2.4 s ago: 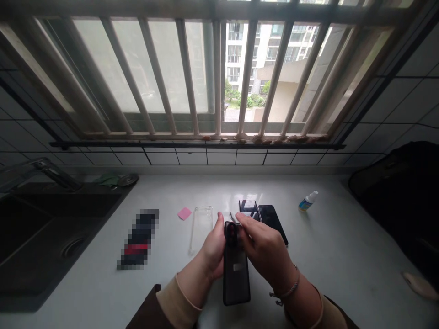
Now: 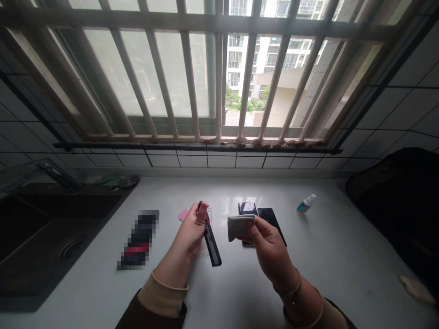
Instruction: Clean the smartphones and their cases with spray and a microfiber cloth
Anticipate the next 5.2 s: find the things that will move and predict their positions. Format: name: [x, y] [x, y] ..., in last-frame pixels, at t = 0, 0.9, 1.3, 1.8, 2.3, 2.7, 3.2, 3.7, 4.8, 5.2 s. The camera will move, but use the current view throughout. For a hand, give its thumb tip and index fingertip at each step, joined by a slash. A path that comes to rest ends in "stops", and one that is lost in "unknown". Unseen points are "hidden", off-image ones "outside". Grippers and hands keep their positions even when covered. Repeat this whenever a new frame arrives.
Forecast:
gray microfiber cloth: [240, 228] [233, 232] [235, 230] [274, 206] [271, 215] [265, 219] [255, 216] hidden [220, 249] [242, 210]
lilac-backed smartphone: [272, 222] [272, 222] [272, 222] [272, 222] [279, 230] [275, 228] [261, 224] [233, 233] [225, 221] [245, 240]
right hand: [247, 225]/[235, 222] [236, 228]/[234, 236] [242, 226]/[241, 234] [278, 203]/[270, 205] [275, 210]/[271, 212] [267, 214]/[264, 218] [259, 209]/[249, 210] unknown

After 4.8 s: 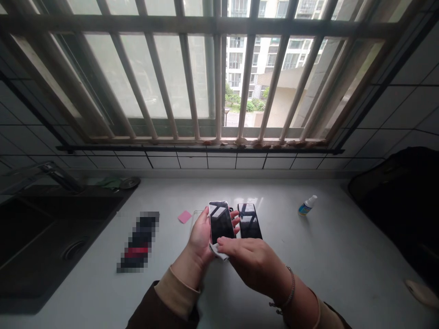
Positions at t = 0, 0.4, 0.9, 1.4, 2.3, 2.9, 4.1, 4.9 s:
gray microfiber cloth: [219, 251] [242, 212] [220, 244] [254, 206] [215, 259] [251, 217] [227, 219] [246, 226]
lilac-backed smartphone: [222, 224] [239, 245] [222, 225] [228, 234] [214, 222] [224, 229] [233, 247] [228, 238]
left hand: [212, 206]/[232, 210] [235, 219]/[251, 222] [217, 207]/[235, 215] [223, 209]/[239, 214] [215, 210]/[223, 209] [213, 204]/[233, 208] [227, 214]/[246, 218] [221, 210]/[240, 217]
right hand: [232, 254]/[217, 249] [250, 221]/[242, 210] [228, 253]/[213, 248] [258, 216]/[250, 206] [224, 258]/[211, 259] [259, 213]/[247, 209] [237, 226]/[226, 218] [253, 225]/[245, 228]

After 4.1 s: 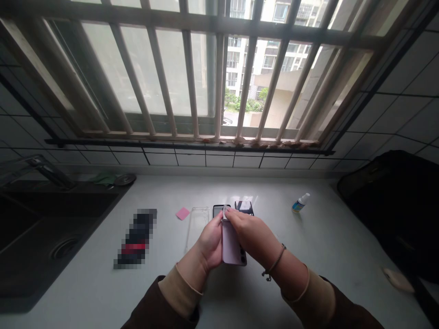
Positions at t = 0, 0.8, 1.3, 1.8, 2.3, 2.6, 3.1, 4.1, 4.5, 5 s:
gray microfiber cloth: [226, 215] [245, 221] [225, 237] [248, 224] [223, 221] [240, 222] [253, 208] [247, 207] [243, 220] [247, 239]
lilac-backed smartphone: [233, 240] [228, 232] [221, 227] [219, 215] [215, 216] [220, 214] [238, 216] [243, 248] [229, 233] [223, 229]
left hand: [226, 210]/[244, 214] [220, 207]/[238, 213] [214, 205]/[232, 210] [208, 200]/[213, 204] [220, 205]/[220, 207] [209, 202]/[210, 205] [233, 213]/[229, 211] [227, 215]/[240, 212] [213, 208]/[230, 209] [209, 209]/[222, 209]
right hand: [235, 221]/[225, 214] [252, 219]/[244, 222] [239, 244]/[223, 236] [254, 226]/[246, 223] [236, 233]/[220, 222] [252, 237]/[237, 226] [259, 204]/[255, 203] [251, 207]/[244, 208] [246, 228]/[238, 222] [252, 248]/[241, 240]

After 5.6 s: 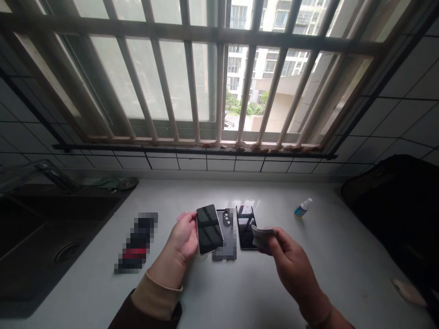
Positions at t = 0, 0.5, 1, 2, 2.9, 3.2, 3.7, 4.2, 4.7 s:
gray microfiber cloth: [262, 238] [280, 236] stops
lilac-backed smartphone: [209, 228] [197, 231] [213, 232] [226, 227] [223, 229] [227, 230] [222, 223] [221, 221] [220, 225]
clear phone case: [194, 224] [194, 224] [197, 223] [201, 221] [220, 227] [224, 228] [221, 223] [220, 222] [220, 225]
left hand: [201, 213]/[204, 210] [194, 213]/[195, 212] [205, 214]/[206, 212] [197, 221]/[191, 213] [220, 220]/[215, 214] [213, 216]/[211, 213] [202, 213]/[207, 212] stops
right hand: [268, 236]/[259, 235] [282, 230]/[286, 224] [219, 234]/[221, 224] [222, 244]/[231, 220] [225, 246]/[226, 219] [228, 247]/[229, 217] [231, 232]/[237, 214] [230, 233]/[232, 226] [237, 221]/[233, 231]

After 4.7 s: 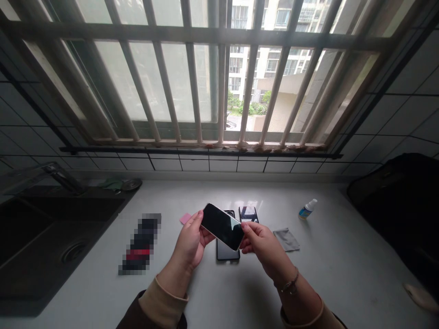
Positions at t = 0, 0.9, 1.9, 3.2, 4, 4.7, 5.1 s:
right hand: [240, 222]/[235, 233] [234, 232]/[240, 217] [244, 219]/[240, 219] [253, 226]/[235, 225] [250, 232]/[233, 227] [243, 221]/[234, 224] [245, 221]/[242, 229]

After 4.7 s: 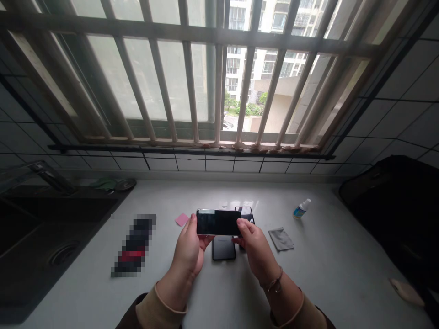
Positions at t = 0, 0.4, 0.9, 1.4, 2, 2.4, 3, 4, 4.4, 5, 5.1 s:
lilac-backed smartphone: [219, 222] [222, 224] [221, 225] [218, 227] [217, 225] [219, 231] [221, 228] [197, 231] [198, 228] [199, 233] [199, 233]
clear phone case: [219, 223] [222, 224] [221, 225] [218, 227] [217, 225] [219, 231] [221, 228] [197, 232] [198, 228] [199, 234] [199, 234]
left hand: [196, 216]/[203, 214] [199, 214]/[206, 216] [201, 215]/[204, 217] [198, 212]/[203, 218] [192, 209]/[200, 214] [196, 212]/[205, 218] [201, 212]/[208, 219] [182, 212]/[182, 214] [199, 219]/[194, 218] [202, 224]/[195, 218] [202, 224]/[196, 217]
right hand: [239, 221]/[230, 224] [241, 221]/[238, 229] [238, 224]/[238, 232] [236, 225]/[240, 239] [235, 225]/[235, 217] [238, 223]/[235, 225] [233, 225]/[233, 236] [199, 238]/[197, 238] [196, 246]/[196, 235] [227, 229]/[229, 225] [243, 227]/[249, 222]

